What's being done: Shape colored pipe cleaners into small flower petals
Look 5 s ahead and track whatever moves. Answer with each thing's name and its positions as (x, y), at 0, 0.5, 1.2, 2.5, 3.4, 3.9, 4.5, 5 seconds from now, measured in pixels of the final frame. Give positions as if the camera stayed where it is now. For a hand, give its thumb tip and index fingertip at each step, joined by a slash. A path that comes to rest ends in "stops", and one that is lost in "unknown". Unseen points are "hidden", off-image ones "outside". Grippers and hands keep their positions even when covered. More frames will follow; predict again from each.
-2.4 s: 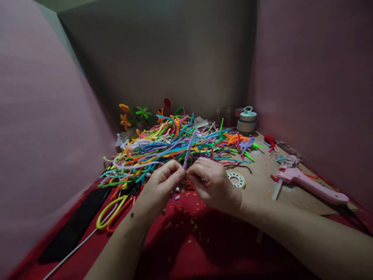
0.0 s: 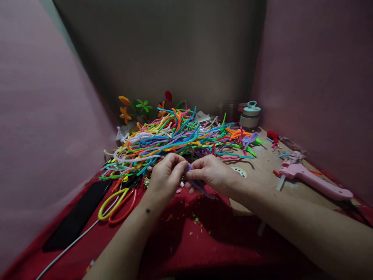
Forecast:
light purple pipe cleaner: (191, 173) (196, 159) (202, 151) (201, 157) (195, 160) stops
left hand: (187, 163)/(186, 167) (188, 159)/(187, 164) (199, 173)/(198, 172) (194, 174)/(207, 170) (190, 167)/(192, 168) (187, 171)/(190, 173) (189, 172)/(190, 174) (189, 165)/(183, 162)
right hand: (184, 175)/(187, 181) (190, 158)/(189, 160) (197, 145)/(198, 147) (198, 153)/(199, 153) (193, 164)/(195, 165) (192, 166)/(192, 166) (190, 168)/(192, 172) (194, 164)/(196, 168)

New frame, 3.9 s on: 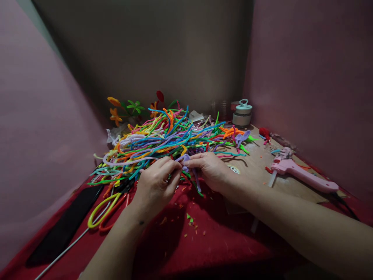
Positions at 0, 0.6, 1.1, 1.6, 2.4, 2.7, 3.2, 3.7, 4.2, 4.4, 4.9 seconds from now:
light purple pipe cleaner: (186, 162) (186, 162) (187, 160) (185, 160) (188, 159) (187, 159) (187, 158) (185, 160) (184, 161) (184, 161) (198, 173)
left hand: (180, 172)/(182, 174) (182, 174)/(184, 175) (182, 166)/(176, 164) (186, 169)/(181, 174) (191, 178)/(187, 168) (189, 178)/(186, 173) (187, 166)/(186, 170) (186, 164)/(186, 169) (185, 164)/(186, 169) (185, 164)/(184, 169) (195, 176)/(194, 182)
right hand: (184, 167)/(185, 167) (183, 169)/(185, 173) (187, 164)/(189, 169) (184, 167)/(188, 171) (186, 162)/(187, 162) (187, 162)/(187, 162) (186, 163)/(188, 164) (190, 157)/(187, 153) (190, 157)/(186, 160) (191, 156)/(188, 158) (189, 153)/(186, 152)

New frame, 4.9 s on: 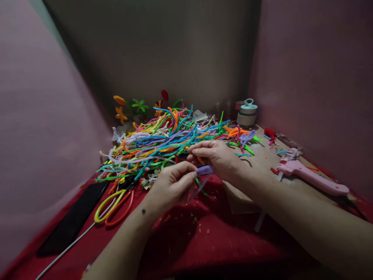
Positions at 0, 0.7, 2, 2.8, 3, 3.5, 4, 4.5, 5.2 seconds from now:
light purple pipe cleaner: (202, 171) (180, 150) (176, 152) (181, 155) (180, 156) (185, 155) (186, 157) (192, 158) (192, 159)
left hand: (199, 174)/(198, 180) (178, 156)/(180, 163) (181, 160)/(181, 163) (185, 164)/(183, 162) (184, 167)/(183, 163) (187, 165)/(189, 161) (187, 165)/(189, 163) (187, 170)/(188, 171) (183, 178)/(186, 184)
right hand: (194, 152)/(190, 150) (186, 176)/(188, 180) (184, 157)/(190, 156) (190, 162)/(190, 169) (189, 165)/(190, 173) (185, 162)/(190, 166) (185, 160)/(185, 159) (189, 155)/(192, 157) (191, 155)/(196, 158)

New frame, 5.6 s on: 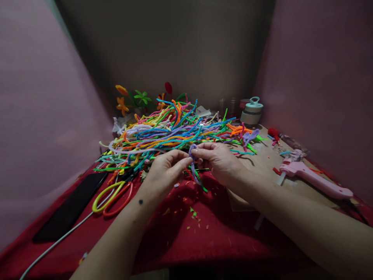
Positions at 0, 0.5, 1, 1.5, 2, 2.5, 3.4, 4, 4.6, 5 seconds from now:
light purple pipe cleaner: (193, 155) (189, 154) (189, 154) (196, 157) (196, 156) (189, 147) (182, 158) (181, 158) (179, 159) (181, 164)
left hand: (192, 159)/(191, 163) (192, 159)/(189, 166) (192, 160)/(188, 166) (197, 165)/(192, 171) (197, 164)/(197, 168) (192, 157)/(191, 165) (183, 153)/(181, 159) (186, 160)/(185, 155) (188, 160)/(184, 159) (186, 157)/(183, 165)
right hand: (192, 152)/(197, 154) (191, 154)/(195, 158) (192, 158)/(195, 160) (194, 147)/(200, 154) (195, 145)/(201, 153) (188, 152)/(184, 159) (183, 163)/(184, 169) (184, 162)/(186, 169) (183, 163)/(187, 171) (185, 167)/(187, 175)

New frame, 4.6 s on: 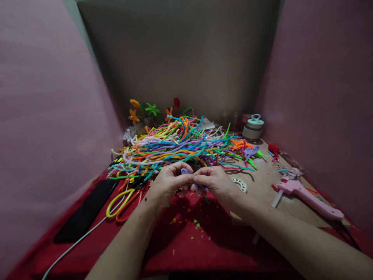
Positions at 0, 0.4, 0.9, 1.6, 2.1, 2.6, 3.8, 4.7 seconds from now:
light purple pipe cleaner: (188, 174) (189, 179) (188, 180) (187, 182) (188, 184) (191, 172) stops
scissors with yellow and orange handles: (128, 199) (128, 199) (128, 199) (128, 199) (130, 201) hidden (169, 204) (168, 208)
left hand: (195, 175)/(192, 174) (193, 172)/(190, 179) (192, 179)/(192, 178) (164, 178)/(163, 178) (118, 211)/(121, 212) unknown
right hand: (191, 179)/(194, 186) (193, 181)/(194, 189) (192, 183)/(194, 189) (192, 185)/(191, 190) (193, 188)/(192, 189) (193, 179)/(194, 180) stops

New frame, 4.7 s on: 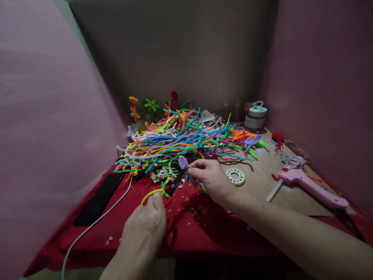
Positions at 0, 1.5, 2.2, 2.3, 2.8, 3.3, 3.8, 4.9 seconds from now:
light purple pipe cleaner: (184, 164) (183, 166) (185, 166) (185, 166) (182, 169) (187, 165) (192, 160) (198, 153)
scissors with yellow and orange handles: (165, 198) (165, 201) (131, 198) (133, 198) (132, 187) stops
left hand: (152, 207)/(157, 202) (154, 211)/(159, 207) (131, 200)/(126, 205) (134, 197)/(129, 202) (175, 168)/(177, 168) (188, 164)/(187, 167) (192, 165)/(190, 169) (201, 168)/(200, 171)
right hand: (189, 171)/(187, 174) (188, 173)/(186, 176) (188, 173)/(188, 174) (188, 174)/(188, 174) (185, 176)/(186, 177) (184, 172)/(193, 179) (188, 165)/(196, 172) (194, 158)/(196, 161)

